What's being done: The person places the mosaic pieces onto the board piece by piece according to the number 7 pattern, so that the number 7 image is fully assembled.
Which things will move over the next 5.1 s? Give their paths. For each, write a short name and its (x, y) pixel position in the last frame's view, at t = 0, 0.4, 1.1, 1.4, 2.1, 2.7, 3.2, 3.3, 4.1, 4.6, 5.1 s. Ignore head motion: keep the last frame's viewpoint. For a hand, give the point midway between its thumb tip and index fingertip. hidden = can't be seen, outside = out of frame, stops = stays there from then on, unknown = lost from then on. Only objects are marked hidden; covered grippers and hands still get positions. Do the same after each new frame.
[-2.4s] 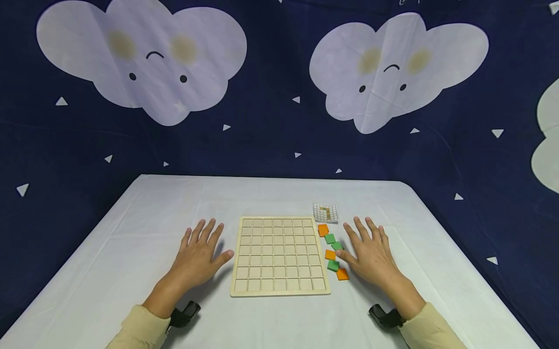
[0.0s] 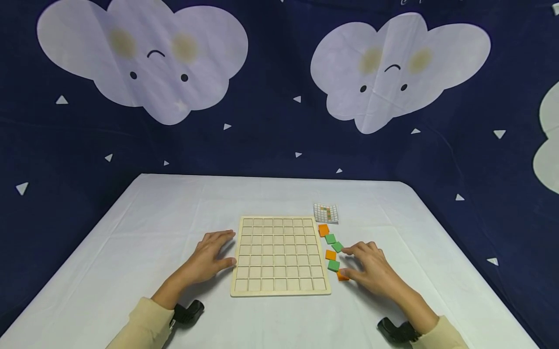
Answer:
orange square mosaic tile: (342, 275) (342, 275) (342, 275) (342, 275) (343, 275) (343, 277) (340, 273) (338, 272) (314, 255) (300, 249) (287, 242)
right hand: (342, 263) (343, 267) (344, 272) (344, 274) (345, 276) (345, 278) (343, 275) (341, 274) (317, 257) (304, 251) (290, 243)

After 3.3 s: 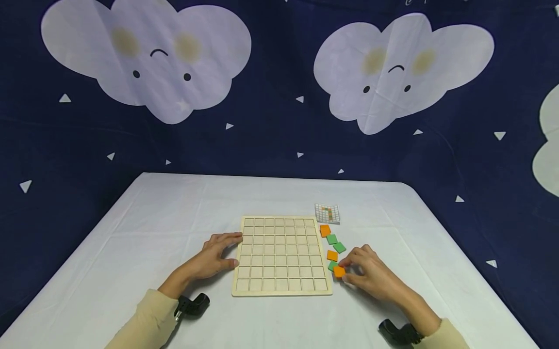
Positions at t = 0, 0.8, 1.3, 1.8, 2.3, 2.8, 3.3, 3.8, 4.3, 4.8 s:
orange square mosaic tile: (340, 272) (315, 255) (302, 249) (289, 242) (280, 236) (275, 232) (272, 231) stops
right hand: (343, 274) (319, 257) (306, 251) (292, 243) (282, 237) (277, 232) (273, 231) stops

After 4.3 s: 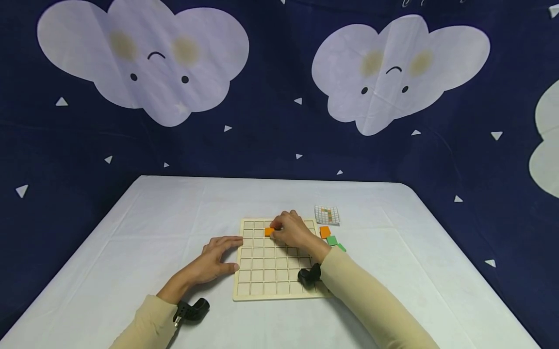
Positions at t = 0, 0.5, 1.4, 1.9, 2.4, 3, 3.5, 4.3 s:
right hand: (271, 232) (270, 234) (274, 233) (286, 233) (308, 234) (333, 241) (341, 246) (339, 250)

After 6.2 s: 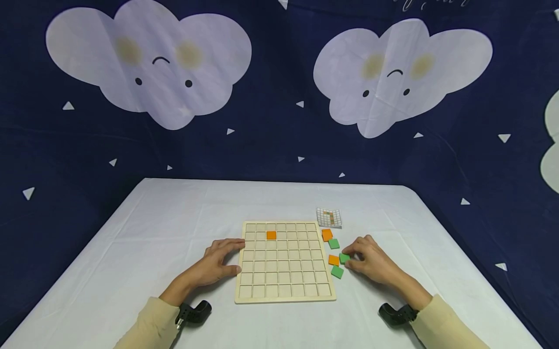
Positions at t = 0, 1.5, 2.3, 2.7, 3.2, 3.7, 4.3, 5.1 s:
green square mosaic tile: (344, 258) (310, 240) (292, 233) (287, 232) (284, 230) (283, 233) stops
right hand: (345, 260) (310, 242) (292, 235) (286, 233) (283, 232) stops

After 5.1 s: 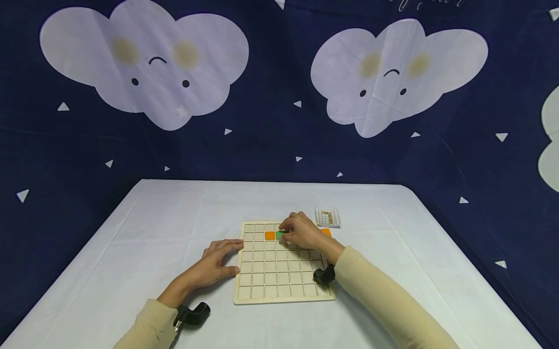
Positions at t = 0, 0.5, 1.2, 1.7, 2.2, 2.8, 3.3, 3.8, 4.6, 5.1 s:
right hand: (280, 235) (285, 234) (304, 238) (318, 243) (328, 239) stops

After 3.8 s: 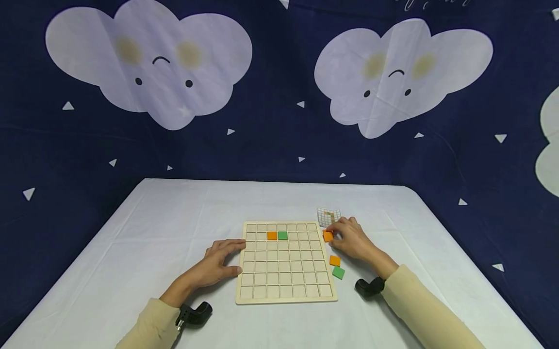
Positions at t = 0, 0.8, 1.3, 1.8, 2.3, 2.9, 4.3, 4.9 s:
orange square mosaic tile: (328, 237) (328, 237) (328, 235) (325, 232) (316, 230) (304, 229) (293, 231) (293, 235)
right hand: (329, 237) (330, 238) (330, 237) (326, 234) (318, 232) (307, 231) (294, 234) (294, 237)

